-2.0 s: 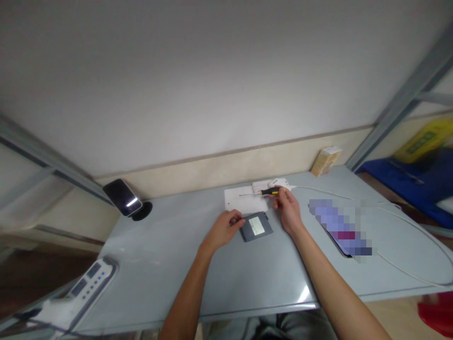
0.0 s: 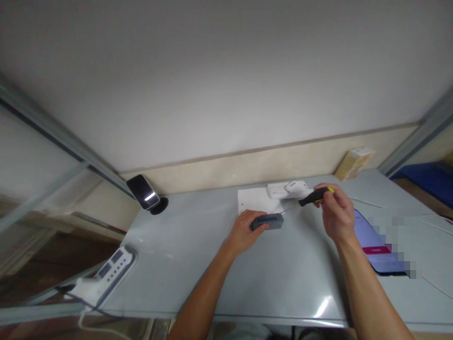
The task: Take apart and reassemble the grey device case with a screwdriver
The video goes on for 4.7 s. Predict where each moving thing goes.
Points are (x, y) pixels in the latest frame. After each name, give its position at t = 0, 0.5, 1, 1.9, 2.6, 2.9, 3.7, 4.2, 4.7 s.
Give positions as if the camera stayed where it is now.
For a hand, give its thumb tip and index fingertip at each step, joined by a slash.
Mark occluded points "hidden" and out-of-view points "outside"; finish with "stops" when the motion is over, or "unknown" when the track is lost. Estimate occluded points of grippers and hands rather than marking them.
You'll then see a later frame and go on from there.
black and yellow screwdriver: (309, 199) (289, 193) (288, 197) (263, 199) (263, 200) (263, 201) (281, 201) (279, 201) (260, 197)
left hand: (267, 224)/(266, 215) (268, 224)/(267, 215) (259, 218)/(259, 208) (241, 208)/(241, 204) (239, 207)/(240, 206) (240, 207)/(242, 207) (252, 214)/(254, 216) stops
right hand: (326, 191)/(317, 188) (293, 182)/(289, 180) (302, 181)/(293, 187) (273, 194)/(267, 194) (275, 195)/(268, 193) (275, 194)/(268, 193) (296, 188)/(287, 191) (291, 191)/(283, 192) (263, 190)/(256, 181)

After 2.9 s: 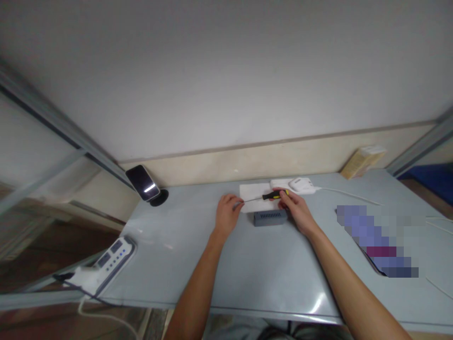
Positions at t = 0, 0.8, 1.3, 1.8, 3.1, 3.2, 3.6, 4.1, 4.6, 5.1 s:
black and yellow screwdriver: (267, 196) (285, 197) (284, 198) (265, 193) (292, 194) (300, 205) (292, 243) stops
left hand: (242, 202)/(244, 202) (255, 210)/(257, 212) (255, 212)/(258, 213) (255, 212)/(258, 213) (257, 213)/(259, 217) (259, 217)/(260, 217) (260, 224)/(264, 219) (256, 218)/(260, 216) (257, 219)/(262, 220) (258, 218)/(262, 219)
right hand: (279, 190)/(272, 189) (303, 185)/(293, 187) (298, 187)/(288, 189) (270, 186)/(262, 175) (309, 182)/(306, 189) (314, 192)/(306, 196) (303, 233)/(301, 238) stops

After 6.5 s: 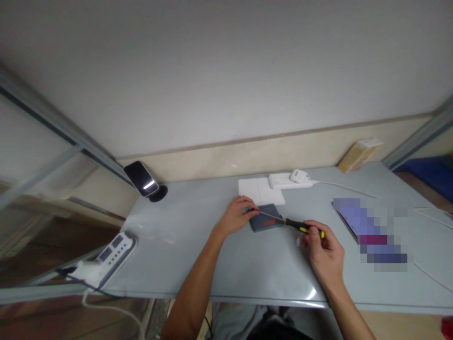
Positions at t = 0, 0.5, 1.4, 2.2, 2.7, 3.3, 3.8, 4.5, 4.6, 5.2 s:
grey device case: (266, 218) (265, 217) (268, 219) (260, 228) (259, 227) (259, 227) (259, 227) (259, 228) (260, 229) (254, 229)
black and yellow screwdriver: (292, 224) (319, 237) (317, 233) (307, 218) (296, 212) (269, 196) (271, 197) (290, 199) (295, 204) (294, 203)
left hand: (259, 210)/(258, 210) (245, 201)/(247, 199) (259, 215)/(265, 213) (254, 209)/(259, 207) (248, 199)/(249, 198) (246, 198)/(248, 198) (246, 200)/(247, 200) (255, 208)/(255, 205) (263, 216)/(261, 211) (258, 210)/(263, 212)
right hand: (309, 226)/(304, 223) (339, 230)/(330, 232) (335, 228)/(327, 229) (322, 215)/(315, 219) (311, 211)/(305, 212) (279, 189)/(276, 192) (281, 189)/(278, 194) (307, 184)/(298, 192) (307, 184)/(300, 194) (312, 185)/(303, 195)

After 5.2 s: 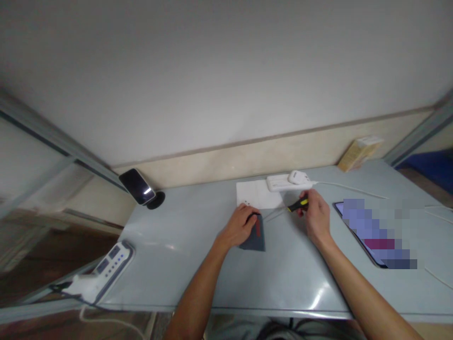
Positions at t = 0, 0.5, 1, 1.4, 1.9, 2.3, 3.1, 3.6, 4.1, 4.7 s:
grey device case: (253, 234) (259, 233) (260, 232) (263, 232) (263, 233) (266, 233) (270, 233) stops
black and yellow screwdriver: (292, 207) (309, 196) (285, 197) (285, 198) (273, 190) (279, 192) stops
left hand: (256, 215)/(261, 216) (257, 213)/(262, 215) (257, 212)/(265, 212) (259, 212)/(266, 212) (262, 211)/(266, 215) (263, 211)/(268, 214) stops
right hand: (310, 187)/(301, 198) (320, 179)/(312, 183) (283, 184)/(286, 185) (284, 183)/(288, 185) (272, 186)/(273, 167) (282, 184)/(286, 182) (293, 181)/(288, 181) (295, 179)/(295, 174) (303, 177)/(293, 175) (300, 176)/(293, 175)

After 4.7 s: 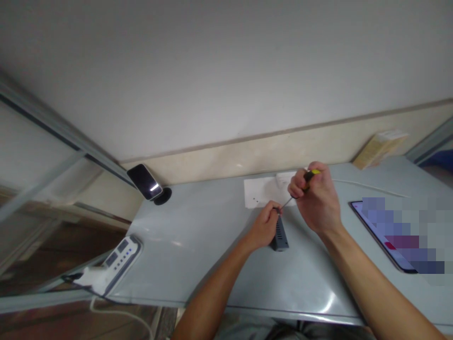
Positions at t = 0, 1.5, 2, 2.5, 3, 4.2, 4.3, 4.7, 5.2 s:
right hand: (320, 170)/(311, 169) (318, 170)/(308, 171) (315, 176)/(310, 173) (313, 177)/(311, 173) (321, 171)/(313, 168) (317, 173)/(309, 167) (311, 177)/(310, 171) (317, 174)/(302, 167) (315, 174)/(311, 174)

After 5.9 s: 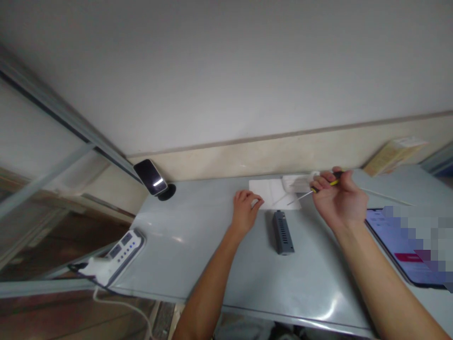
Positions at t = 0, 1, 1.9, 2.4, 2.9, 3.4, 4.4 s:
grey device case: (283, 232) (285, 233) (286, 229) (288, 228) stops
black and yellow screwdriver: (319, 188) (317, 197) (317, 196) (319, 196) (323, 196) (316, 226) (323, 225)
left hand: (262, 200)/(263, 201) (287, 230)/(283, 215) (293, 251)/(292, 221) (290, 243)/(304, 239) (293, 242)/(304, 236) (298, 236)/(299, 224) (298, 237)/(299, 227)
right hand: (347, 165)/(340, 171) (318, 175)/(318, 174) (324, 174)/(327, 176) (326, 174)/(330, 178) (335, 172)/(335, 178) (331, 191)/(335, 218) (348, 190)/(351, 224)

